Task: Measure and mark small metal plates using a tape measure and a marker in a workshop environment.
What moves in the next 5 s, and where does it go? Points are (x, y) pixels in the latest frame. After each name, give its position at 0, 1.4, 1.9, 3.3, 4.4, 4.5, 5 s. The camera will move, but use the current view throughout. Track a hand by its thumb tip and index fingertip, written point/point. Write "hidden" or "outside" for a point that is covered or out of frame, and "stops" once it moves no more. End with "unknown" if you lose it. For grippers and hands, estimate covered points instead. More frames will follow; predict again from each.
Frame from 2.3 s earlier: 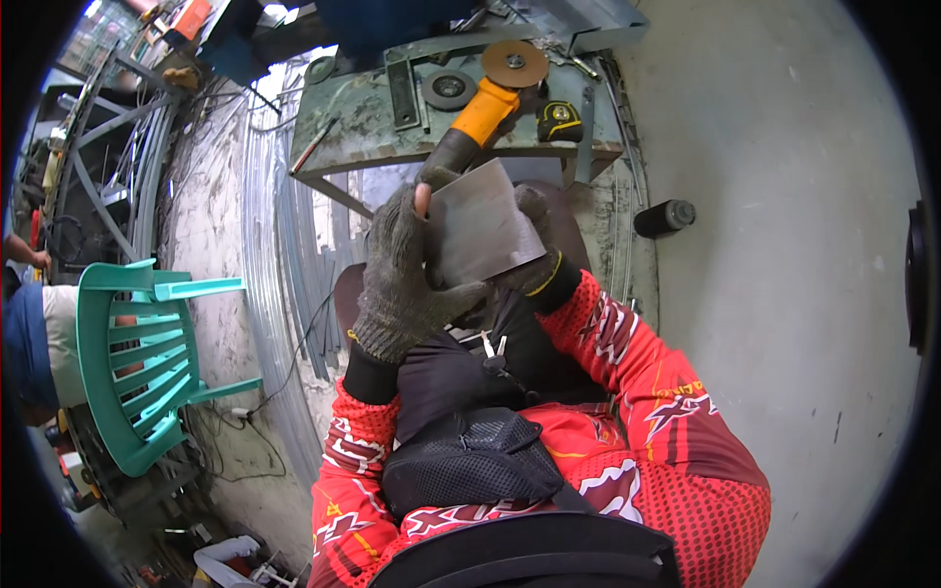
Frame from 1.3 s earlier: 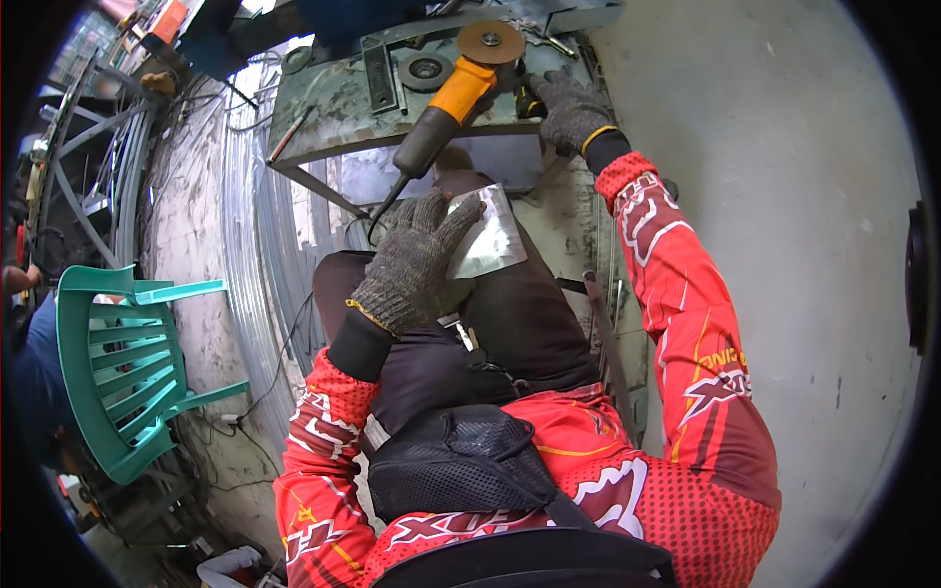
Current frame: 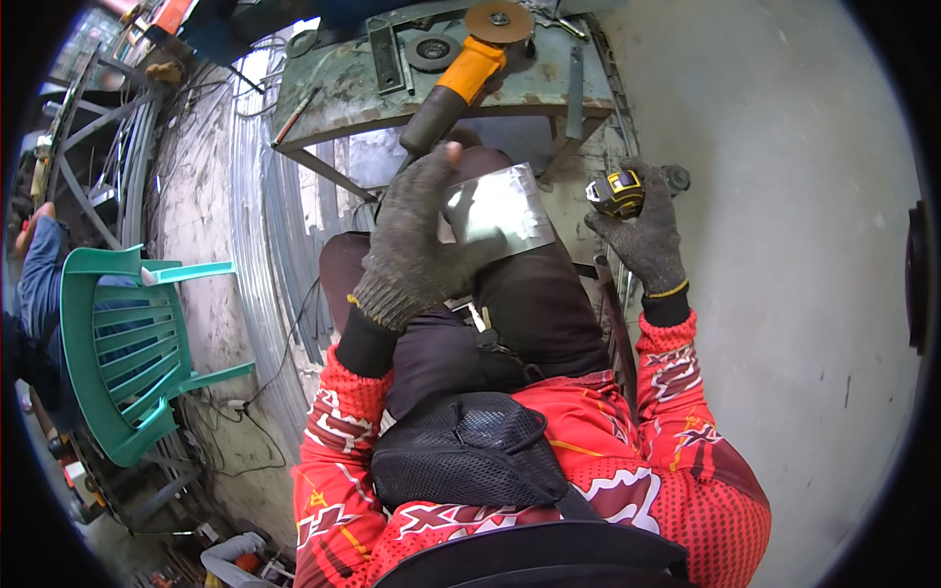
yellow and black tape measure: (616, 193) (557, 224) (620, 185) (575, 206) (569, 200) (564, 197) (553, 182)
small square metal plate: (498, 213) (498, 213) (498, 213) (501, 212) (496, 213) (490, 208) (480, 191)
left hand: (489, 247)/(462, 152) (437, 253)/(411, 198) (437, 225)/(417, 188) (459, 229)/(440, 185) (463, 232)/(445, 182) (460, 227)/(440, 176) (449, 211)/(437, 198)
right hand: (591, 217)/(623, 165) (565, 214)/(560, 198) (626, 182)/(625, 161) (581, 207)/(580, 180) (576, 207)/(569, 172) (575, 203)/(564, 168) (577, 189)/(557, 154)

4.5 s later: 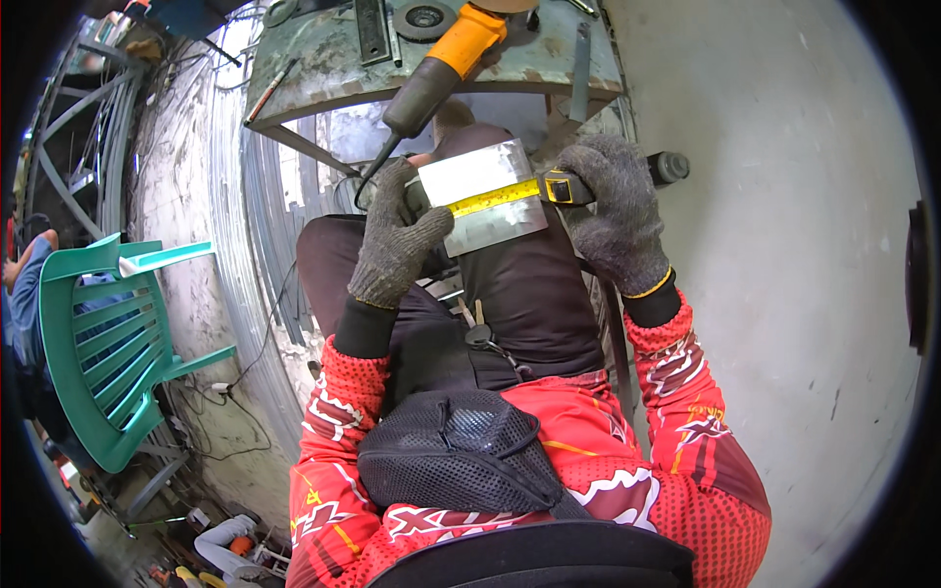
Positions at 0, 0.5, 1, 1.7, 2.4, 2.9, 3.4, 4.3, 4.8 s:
yellow and black tape measure: (565, 188) (556, 172) (555, 170) (560, 190) (563, 197) (562, 197) (563, 195) (600, 203) (600, 196)
small square metal plate: (482, 197) (474, 179) (472, 178) (478, 194) (482, 195) (485, 194) (490, 192) (500, 202) (498, 188)
left hand: (448, 213)/(427, 157) (437, 196)/(424, 181) (437, 196)/(422, 177) (442, 210)/(428, 196) (466, 251)/(427, 158) (467, 251)/(438, 147) (473, 249)/(462, 147) (498, 224)/(538, 173) (503, 208)/(545, 152)
right hand: (574, 192)/(566, 156) (577, 178)/(559, 140) (571, 174)/(559, 140) (562, 194)/(561, 162) (575, 209)/(564, 169) (575, 205)/(566, 166) (567, 198)/(567, 167) (600, 217)/(611, 187) (602, 211)/(610, 183)

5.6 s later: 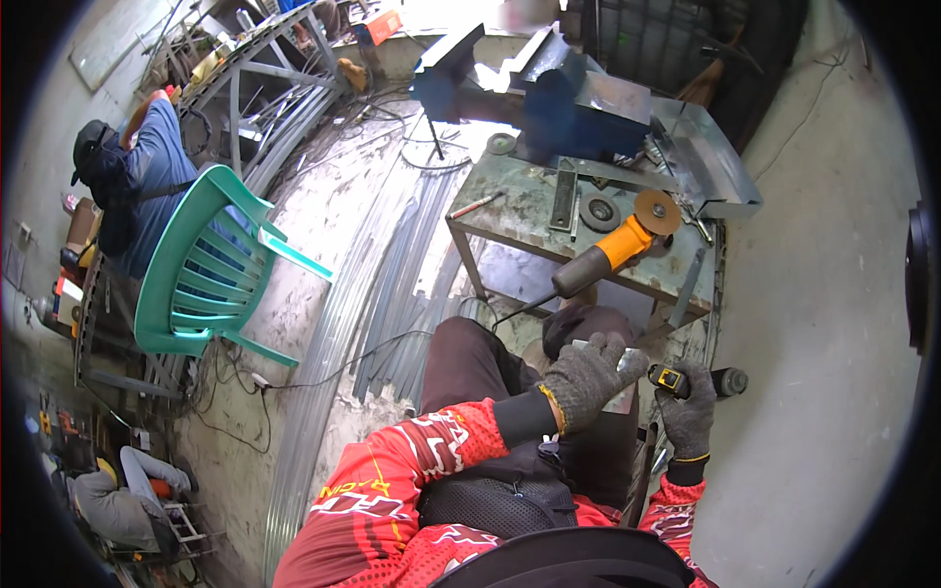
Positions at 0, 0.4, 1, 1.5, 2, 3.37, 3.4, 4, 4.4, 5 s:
small square metal plate: (616, 376) (615, 429) (626, 441) (622, 428) (615, 423) (610, 419) (610, 419) (610, 419) (612, 419) (620, 421)
left hand: (602, 387)/(641, 356) (601, 433)/(640, 399) (616, 431)/(642, 406) (612, 428)/(642, 396) (588, 440)/(638, 399) (591, 457)/(620, 411) (567, 461)/(596, 418) (425, 514)/(435, 443) (577, 442)/(628, 389) (584, 441)/(632, 388)

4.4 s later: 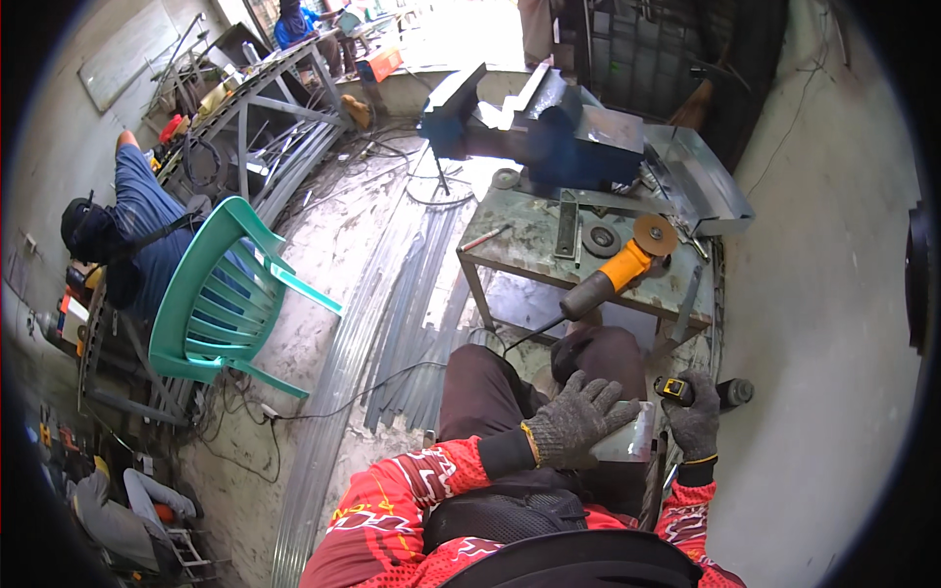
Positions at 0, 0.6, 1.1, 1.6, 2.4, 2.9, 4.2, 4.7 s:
yellow and black tape measure: (673, 390) (675, 382) (678, 348) (663, 355) stops
small square metal plate: (623, 431) (630, 433) (633, 434) (620, 370) (626, 369) (619, 362) stops
small square metal plate: hidden hidden hidden (620, 432) (620, 432) (620, 432) (617, 432) (611, 463)
left hand: (591, 456)/(636, 401) (597, 455)/(640, 400) (602, 450)/(645, 405) (595, 392)/(624, 342) (595, 396)/(627, 355) (582, 384)/(573, 346) (605, 431)/(589, 444) (596, 461)/(578, 455)
right hand: (670, 400)/(682, 380) (666, 395)/(680, 374) (662, 357)/(681, 339) (645, 366)/(665, 346) stops

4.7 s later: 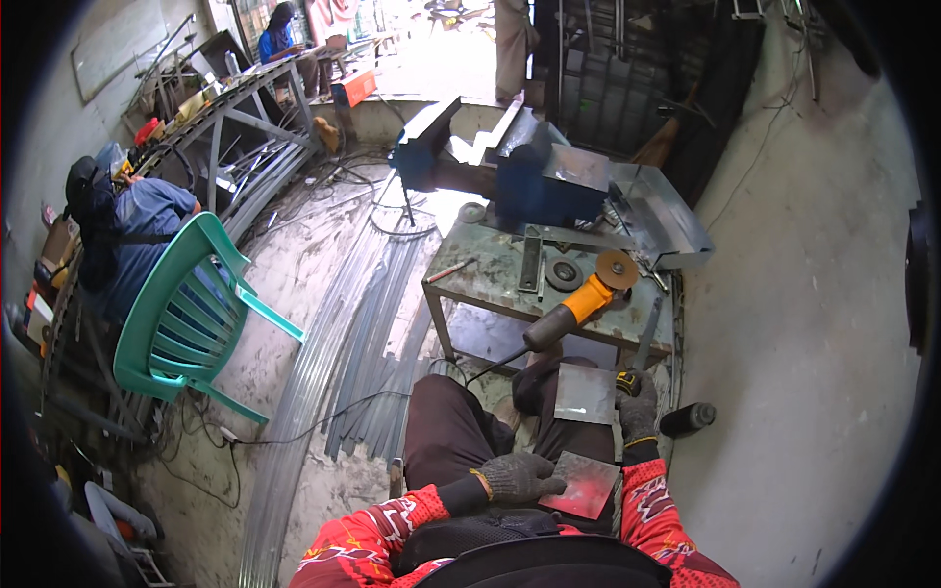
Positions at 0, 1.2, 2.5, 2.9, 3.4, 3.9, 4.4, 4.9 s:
yellow and black tape measure: (628, 382) (645, 384) (660, 356) (578, 305) (530, 328) (540, 322) stops
small square metal plate: (579, 485) (554, 475) stops
left hand: (564, 484)/(544, 480) (502, 391)/(496, 379) (495, 381)/(487, 367) (499, 383)/(492, 369) stops
right hand: (612, 391)/(627, 373) (622, 390)/(638, 376) (641, 367)/(656, 352) (562, 321)/(578, 297) (520, 343)/(533, 315) (530, 337)/(543, 314) stops

